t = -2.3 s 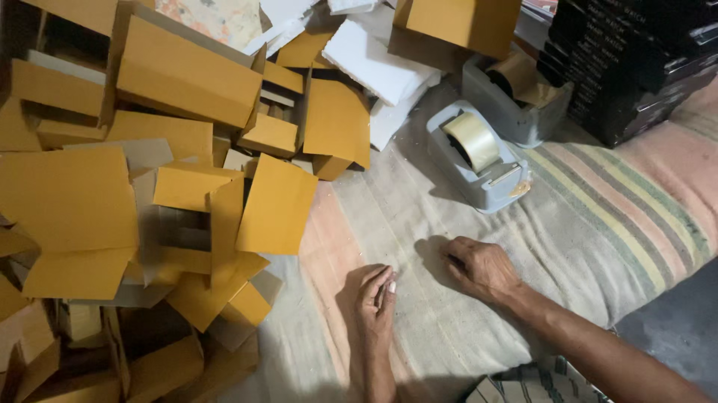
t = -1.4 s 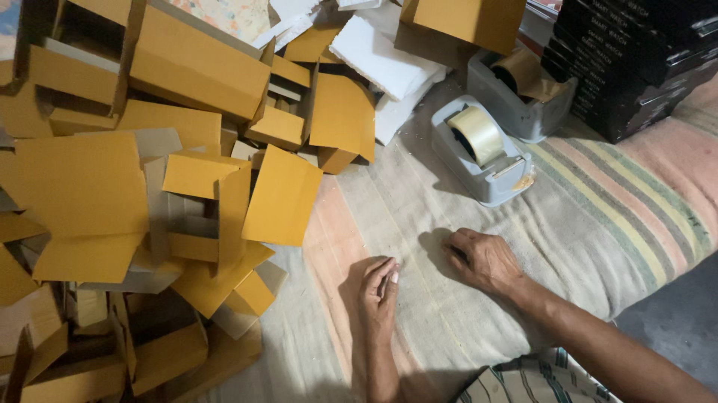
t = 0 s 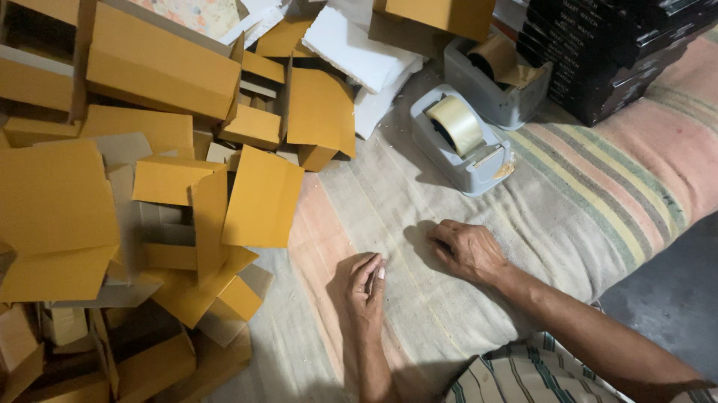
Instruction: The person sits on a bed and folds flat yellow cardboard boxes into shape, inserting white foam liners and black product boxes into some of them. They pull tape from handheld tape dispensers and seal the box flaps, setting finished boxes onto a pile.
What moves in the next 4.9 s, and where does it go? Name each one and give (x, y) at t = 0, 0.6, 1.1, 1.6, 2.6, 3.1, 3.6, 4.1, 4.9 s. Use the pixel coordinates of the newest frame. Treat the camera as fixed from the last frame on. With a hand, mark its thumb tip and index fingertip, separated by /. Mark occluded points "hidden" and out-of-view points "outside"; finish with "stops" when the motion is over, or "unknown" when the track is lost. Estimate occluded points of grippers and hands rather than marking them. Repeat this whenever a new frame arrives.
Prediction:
small yellow cardboard box: (321, 115) (321, 115) (321, 115) (321, 115) (321, 115) (312, 119) (349, 182) (333, 132) (258, 118)
left hand: (379, 272)/(379, 257) (381, 269)/(381, 255) (383, 270)/(382, 256) (368, 249)/(373, 241) (356, 222)/(361, 221) (302, 149)/(308, 152) (307, 236)/(313, 233) (281, 183)/(274, 184) (319, 161)/(317, 129)
right hand: (433, 245)/(433, 236) (435, 241)/(433, 233) (437, 244)/(436, 235) (432, 253)/(430, 218) (415, 227)/(417, 222) (409, 233)/(414, 229) (404, 206)/(414, 195) (400, 208)/(409, 198) (404, 231)/(407, 217)

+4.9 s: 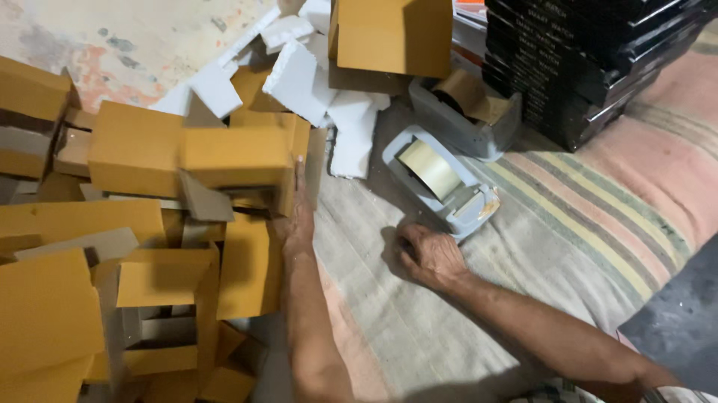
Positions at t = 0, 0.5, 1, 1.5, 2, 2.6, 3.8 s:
small yellow cardboard box: (245, 166) (325, 220) (327, 222) (375, 264) (397, 277) (399, 272) (363, 261)
left hand: (310, 192)/(304, 162) (324, 252)/(311, 231) (322, 264)/(305, 255) (388, 337)/(334, 326) (345, 284)/(348, 265) (354, 277)/(343, 254) (420, 301)/(414, 277)
right hand: (399, 251)/(401, 236) (390, 230)/(396, 212) (400, 195)/(395, 185) (449, 231)/(441, 208) (432, 259)/(435, 225) (455, 225)/(436, 195) (410, 274)/(406, 225)

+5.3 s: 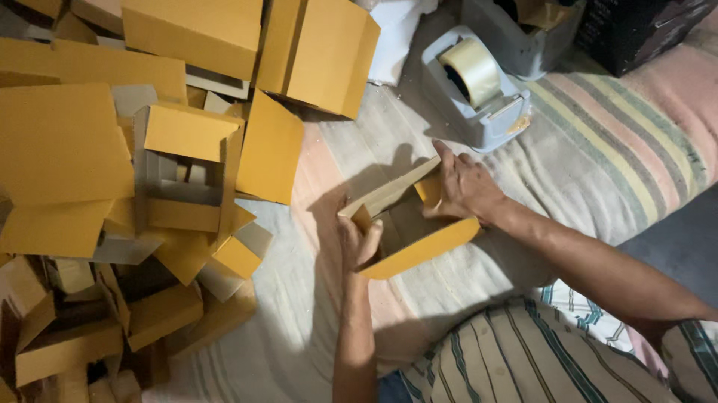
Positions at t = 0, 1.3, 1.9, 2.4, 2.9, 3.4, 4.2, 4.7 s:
small yellow cardboard box: (409, 218) (436, 241) (441, 223) (438, 217) (443, 203) (435, 214) (415, 221) (414, 244)
white foam sheet: (393, 40) (410, 39) (432, 38) (499, 152) (434, 197) (431, 206) (434, 209) (425, 238)
left hand: (383, 224)/(349, 198) (365, 234)/(373, 207) (381, 228)/(388, 204) (378, 203)/(383, 181) (370, 200)/(368, 179) (416, 220)/(407, 193) (422, 236)/(428, 179) (425, 243)/(441, 211)
right hand: (425, 210)/(442, 141) (396, 70)/(392, 69) (450, 77)/(442, 64) (584, 78)/(546, 74) (467, 156)/(446, 150) (454, 167)/(440, 154) (472, 200)/(470, 172) (483, 220)/(475, 207)

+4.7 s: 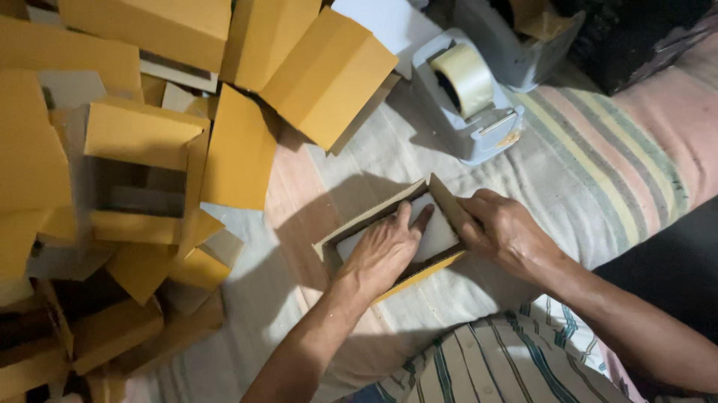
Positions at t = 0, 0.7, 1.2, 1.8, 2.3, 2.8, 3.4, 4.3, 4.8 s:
small yellow cardboard box: (393, 241) (386, 250) (397, 226) (403, 221) (412, 232) (402, 229) (401, 227) (387, 241) (393, 234)
white foam sheet: (404, 235) (395, 242) (402, 220) (402, 220) hidden hidden hidden hidden hidden
black ULTRA smartwatch box: hidden hidden hidden outside (396, 244) (391, 237) (401, 233) (372, 249) (372, 249)
left hand: (403, 239)/(420, 208) (397, 255)/(398, 252) (372, 225)/(373, 203) (382, 258)/(333, 220) (404, 268)/(341, 220) (430, 251)/(428, 196) (410, 228)/(414, 229) (327, 277)/(306, 257) (378, 274)/(365, 260)
right hand: (462, 220)/(455, 206) (446, 235)/(439, 216) outside (550, 107)/(541, 28) (464, 254)/(403, 210) (431, 202)/(432, 140) (470, 217)/(466, 187) (444, 284)/(430, 248) (437, 261)/(419, 198)

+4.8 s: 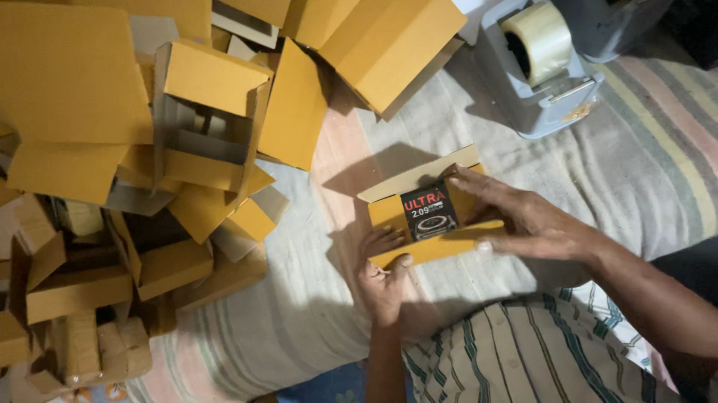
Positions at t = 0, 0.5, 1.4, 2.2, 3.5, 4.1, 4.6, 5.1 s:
small yellow cardboard box: (432, 213) (436, 219) (458, 206) (432, 207) (419, 208) (424, 218) stops
grey dispenser with brown tape: (600, 22) (600, 22) (600, 22) (600, 22) (600, 22) outside outside outside
left hand: (412, 251)/(400, 236) (404, 235)/(356, 204) (436, 222)/(402, 182) (435, 247)/(399, 176) (457, 237)/(428, 201) (561, 129)/(467, 105) (570, 124)/(466, 107) (570, 122)/(464, 105)
right hand: (476, 243)/(462, 179) (476, 210)/(482, 161) (412, 243)/(400, 195) (414, 185)/(419, 143) (500, 128)/(575, 75) (568, 71)/(648, 26) (567, 77)/(648, 35) (555, 70)/(645, 24)

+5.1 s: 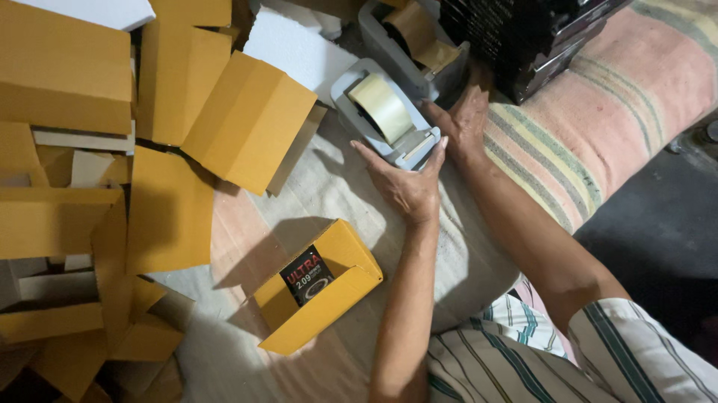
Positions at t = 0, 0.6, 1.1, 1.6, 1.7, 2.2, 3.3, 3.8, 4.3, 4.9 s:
grey dispenser with clear tape: (385, 115) (379, 114) (372, 104) (372, 110) (371, 111) (371, 110) (384, 109) (399, 113) (393, 104) (425, 130)
grey dispenser with brown tape: (414, 49) (427, 61) (442, 80) (451, 87) stops
stack of black smartwatch boxes: (527, 43) (527, 43) (527, 43) (527, 43) (527, 43) (521, 34) (522, 25) stops
left hand: (444, 144)/(352, 146) (436, 147)/(356, 139) (427, 138)/(346, 132) (385, 146)/(333, 133) (388, 145)/(334, 132) (393, 141)/(338, 133) (414, 140)/(355, 133) (432, 144)/(373, 138) (424, 134)/(367, 128) (464, 165)/(397, 155)
right hand: (422, 100)/(476, 54) (426, 117)/(475, 78) (436, 135)/(491, 85) (503, 101)/(611, 47) (494, 96)/(635, 26) (501, 83)/outside (387, 21)/outside unknown

